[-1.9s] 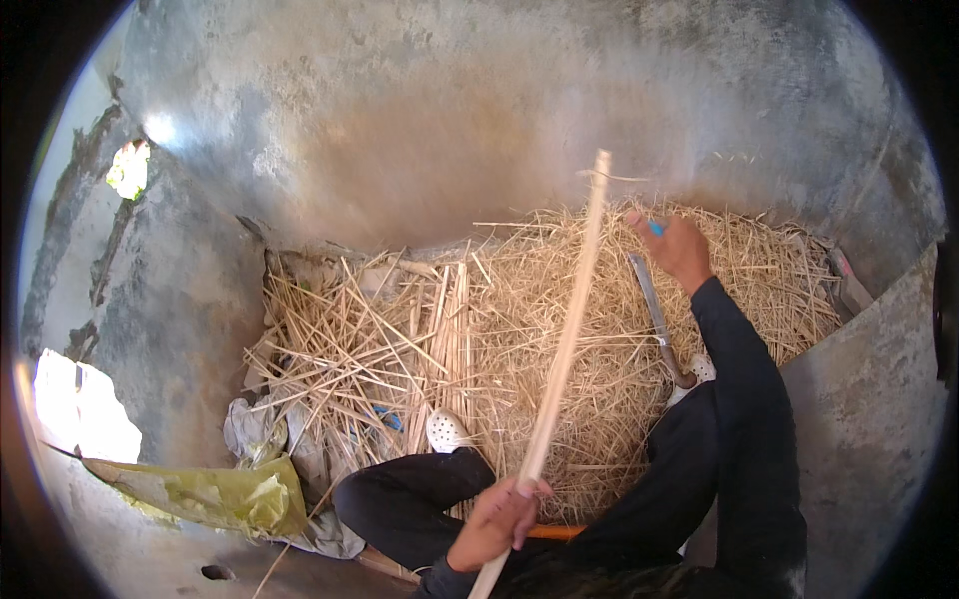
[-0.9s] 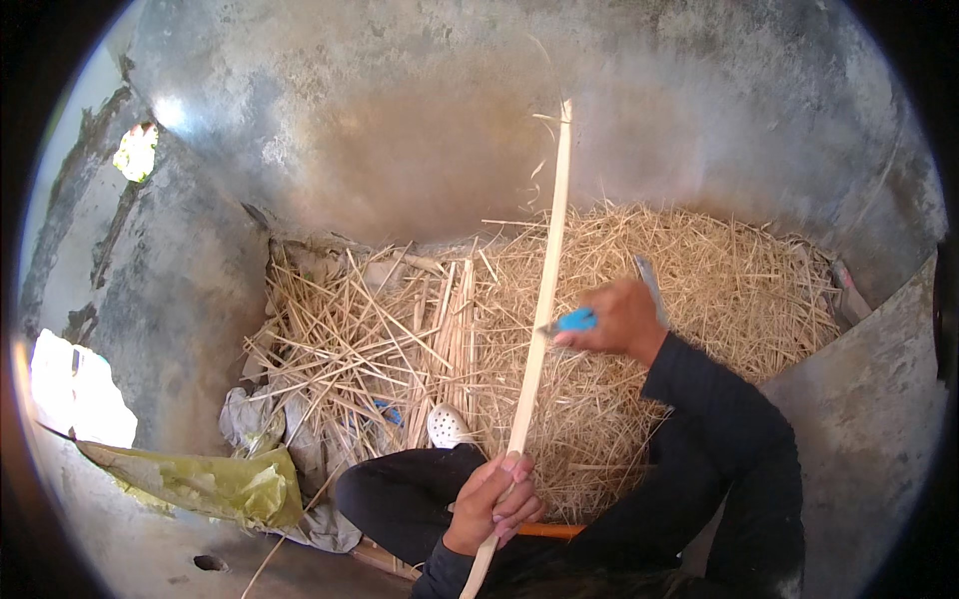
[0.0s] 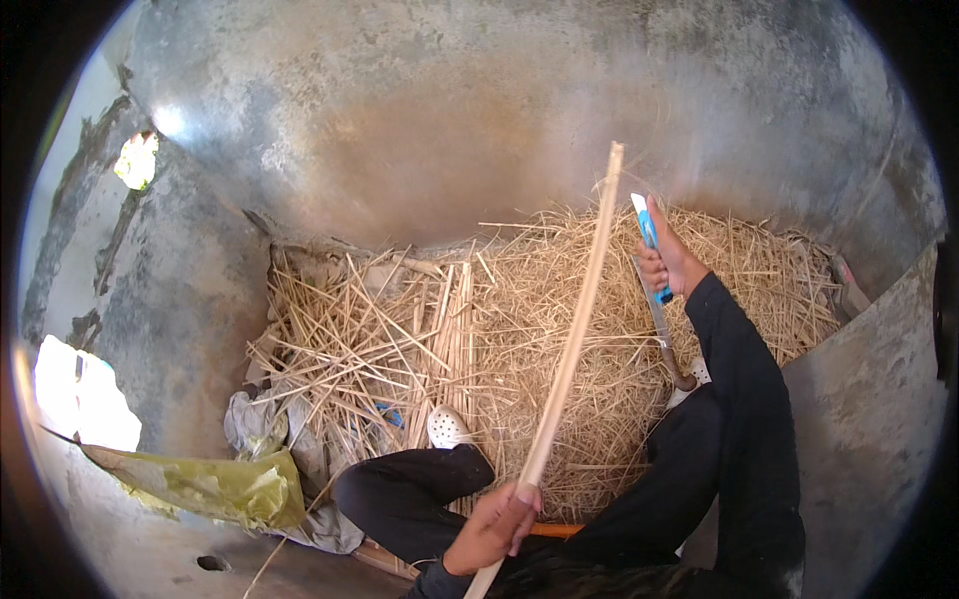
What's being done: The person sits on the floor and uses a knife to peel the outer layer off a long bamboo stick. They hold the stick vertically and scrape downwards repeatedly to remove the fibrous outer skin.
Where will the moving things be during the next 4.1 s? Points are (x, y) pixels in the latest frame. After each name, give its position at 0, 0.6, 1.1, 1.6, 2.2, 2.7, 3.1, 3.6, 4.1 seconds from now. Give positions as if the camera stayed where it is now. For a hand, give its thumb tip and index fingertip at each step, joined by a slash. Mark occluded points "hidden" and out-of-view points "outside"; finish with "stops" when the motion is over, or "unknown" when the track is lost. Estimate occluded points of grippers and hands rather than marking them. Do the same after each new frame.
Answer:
long bamboo strip: (566, 371) (525, 363) (506, 364) (555, 367) (532, 368) (526, 368) (507, 360) (508, 371) (535, 380)
blue utility knife: (650, 240) (564, 370) (541, 355) (622, 224) (553, 383) (582, 280) (568, 337) (544, 362) (594, 267)
left hand: (527, 489)/(538, 508) (509, 453)/(521, 473) (486, 458)/(502, 481) (516, 498)/(528, 519) (513, 460)/(530, 458) (519, 476)/(524, 441) (486, 458)/(501, 432) (501, 452)/(489, 424) (511, 485)/(504, 456)
right hand: (642, 203)/(649, 250) (542, 398)/(585, 362) (516, 384)/(563, 353) (596, 225)/(630, 240) (536, 412)/(586, 384) (556, 292)/(607, 297) (539, 360)/(584, 347) (520, 392)/(576, 366) (570, 273)/(602, 282)

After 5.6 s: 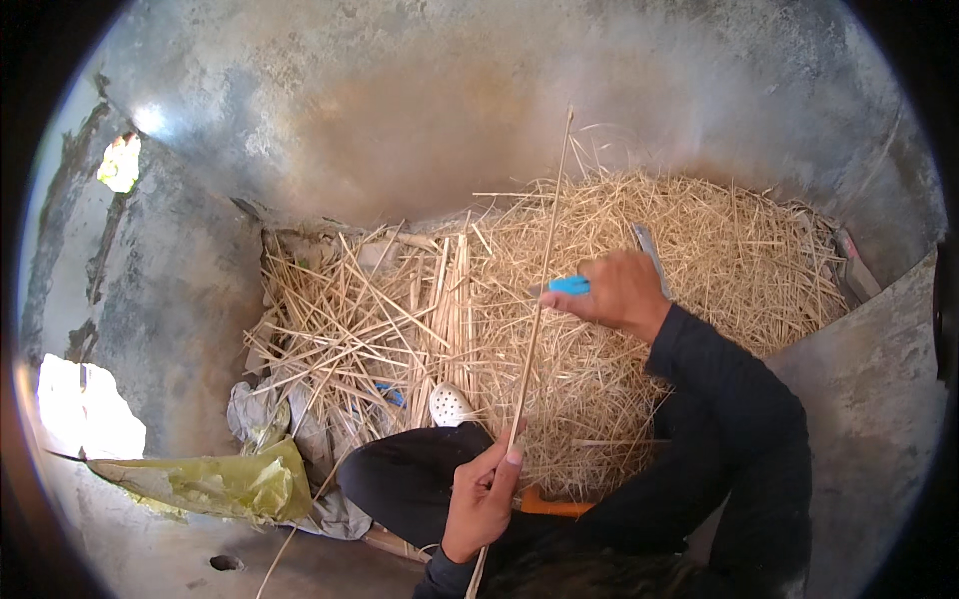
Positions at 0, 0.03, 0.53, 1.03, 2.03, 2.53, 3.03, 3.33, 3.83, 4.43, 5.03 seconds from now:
long bamboo strip: (530, 352) (525, 350) (542, 359) (512, 358) (537, 354) (549, 349) (602, 363) (514, 357) (531, 351) (524, 371) (530, 366)
blue utility knife: (572, 286) (565, 297) (585, 265) (610, 285) (578, 295) (579, 322) (673, 183) (614, 260) (547, 392) (544, 405) (558, 355)
left hand: (517, 451)/(518, 421) (518, 451)/(519, 421) (524, 473)/(523, 443) (490, 452)/(514, 428) (519, 474)/(525, 442) (526, 479)/(527, 449) (542, 510)/(544, 505) (490, 462)/(512, 441) (501, 463)/(521, 435) (505, 477)/(498, 438) (509, 485)/(501, 446)
right hand: (538, 335)/(594, 315) (540, 325)/(595, 307) (565, 266)/(609, 267) (584, 296)/(630, 304) (547, 328)/(603, 315) (559, 348)/(596, 325) (649, 172)/(676, 206) (591, 272)/(629, 278) (528, 416)/(583, 376) (524, 436)/(571, 395) (538, 364)/(584, 338)

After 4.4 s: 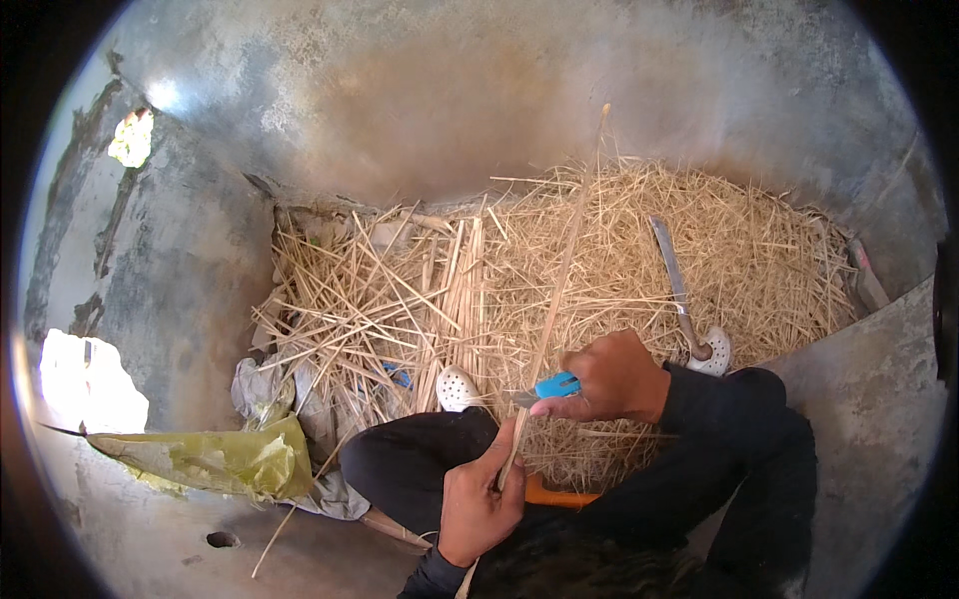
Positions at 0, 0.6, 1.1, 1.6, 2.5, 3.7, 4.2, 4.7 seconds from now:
long bamboo strip: (542, 350) (549, 346) (592, 361) (514, 356) (540, 348) (591, 364) (527, 338) (532, 342)
blue utility knife: (560, 386) (577, 337) (685, 174) (648, 230) (575, 308) (671, 204) (558, 356) (579, 286)
left hand: (517, 458)/(512, 418) (520, 466)/(514, 426) (541, 492)/(541, 459) (502, 455)/(515, 427) (520, 451)/(530, 427) (550, 472)/(567, 456) (493, 443)/(524, 428) (509, 450)/(527, 430)
right hand: (540, 416)/(587, 378) (558, 344)/(603, 321) (659, 171)/(690, 194) (618, 224)/(657, 256) (554, 335)/(605, 311) (657, 163)/(674, 207) (540, 385)/(591, 352) (554, 314)/(604, 307)

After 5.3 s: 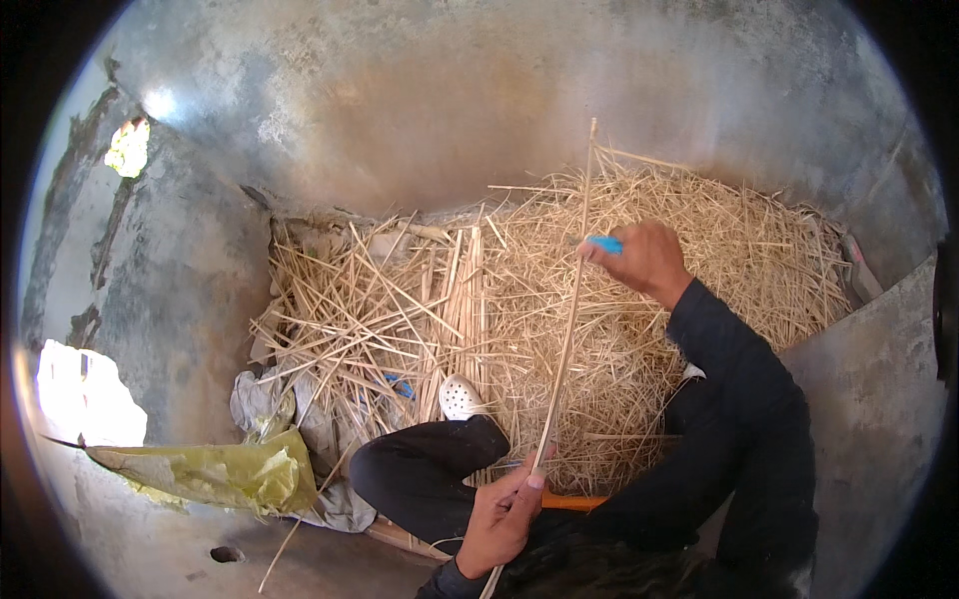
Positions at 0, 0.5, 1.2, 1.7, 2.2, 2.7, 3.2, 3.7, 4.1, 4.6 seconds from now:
long bamboo strip: (565, 359) (600, 366) (532, 356) (532, 353) (580, 367) (517, 365) (534, 361) (531, 359) (541, 362) (531, 354)
blue utility knife: (607, 244) (657, 180) (565, 346) (569, 321) (654, 187) (600, 297) (579, 298) (556, 365) (592, 269) (581, 293)
left hand: (542, 474)/(551, 446) (559, 490)/(569, 464) (519, 452)/(513, 424) (521, 450)/(515, 421) (542, 491)/(539, 467) (498, 442)/(519, 424) (524, 455)/(526, 432) (516, 459)/(514, 438) (519, 466)/(518, 443) (512, 466)/(510, 444)
right hand: (581, 264)/(626, 272) (631, 176)/(669, 202) (544, 372)/(596, 352) (543, 353)/(592, 330) (632, 184)/(668, 211) (572, 307)/(623, 316) (554, 323)/(606, 317) (540, 376)/(593, 357) (571, 282)/(615, 290) (558, 309)/(595, 305)

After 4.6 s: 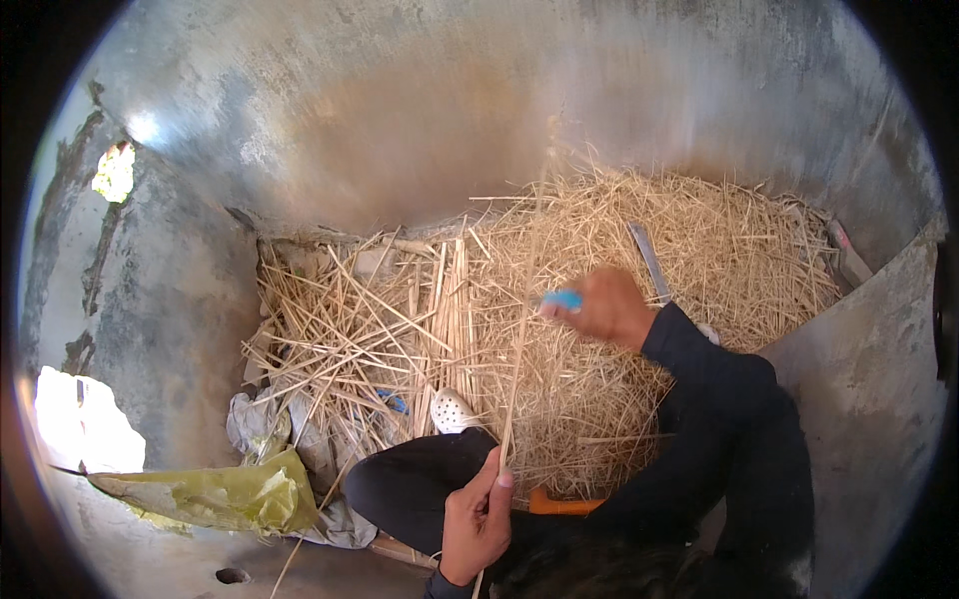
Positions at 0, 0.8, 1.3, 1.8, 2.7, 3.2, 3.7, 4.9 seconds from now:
blue utility knife: (565, 299) (548, 396) (570, 310) (554, 357) (557, 381) (555, 329) (566, 307) (573, 273)
left hand: (504, 473)/(502, 452) (495, 453)/(528, 452) (504, 461)/(512, 478) (506, 466)/(516, 487) (493, 452)/(516, 476) (499, 460)/(518, 483) (506, 481)/(524, 501) (512, 463)/(527, 485)
right hand: (541, 317)/(580, 311) (535, 415)/(580, 381) (548, 343)/(592, 329) (538, 384)/(577, 345) (538, 410)/(579, 371) (534, 364)/(578, 337) (545, 316)/(582, 308) (542, 328)/(587, 307)

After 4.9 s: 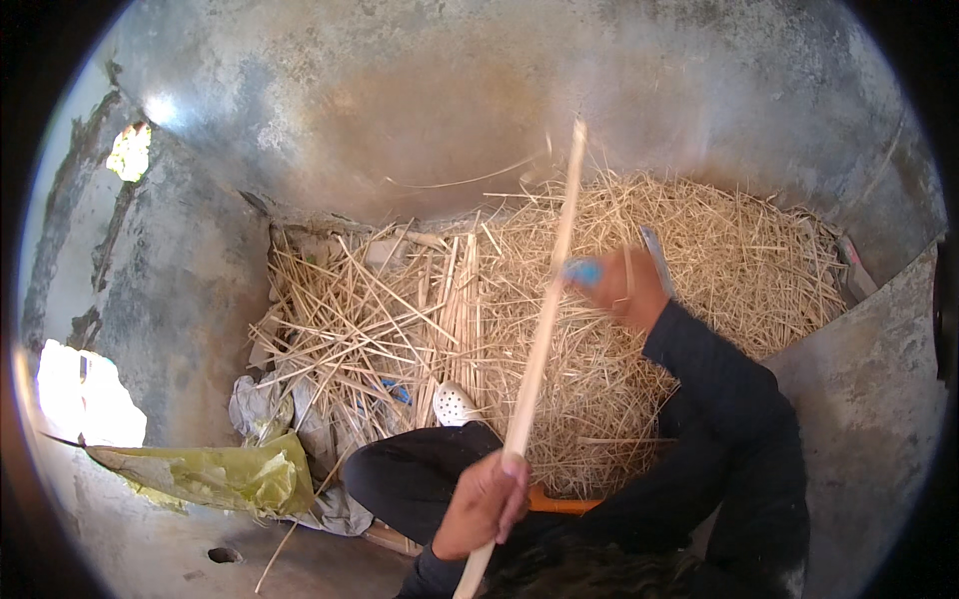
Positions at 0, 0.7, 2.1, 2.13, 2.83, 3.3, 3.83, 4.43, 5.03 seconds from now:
long bamboo strip: (536, 359) (524, 339) (537, 357) (530, 356) (524, 356) (581, 376) (533, 353) (530, 354) (545, 372)
blue utility knife: (584, 271) (569, 313) (611, 230) (612, 244) (565, 320) (651, 188) (579, 310) (561, 331) (584, 261)
left hand: (514, 454)/(527, 477) (495, 451)/(510, 478) (510, 462)/(525, 484) (506, 459)/(521, 481) (509, 455)/(519, 480) (542, 490)/(549, 511) (514, 456)/(524, 426) (520, 460)/(516, 422) (528, 484)/(528, 448)
right hand: (551, 324)/(596, 306) (545, 342)/(592, 322) (610, 204)/(631, 257) (597, 240)/(621, 279) (546, 333)/(592, 304) (633, 173)/(664, 216) (551, 346)/(597, 327) (538, 367)/(585, 333) (565, 267)/(609, 271)

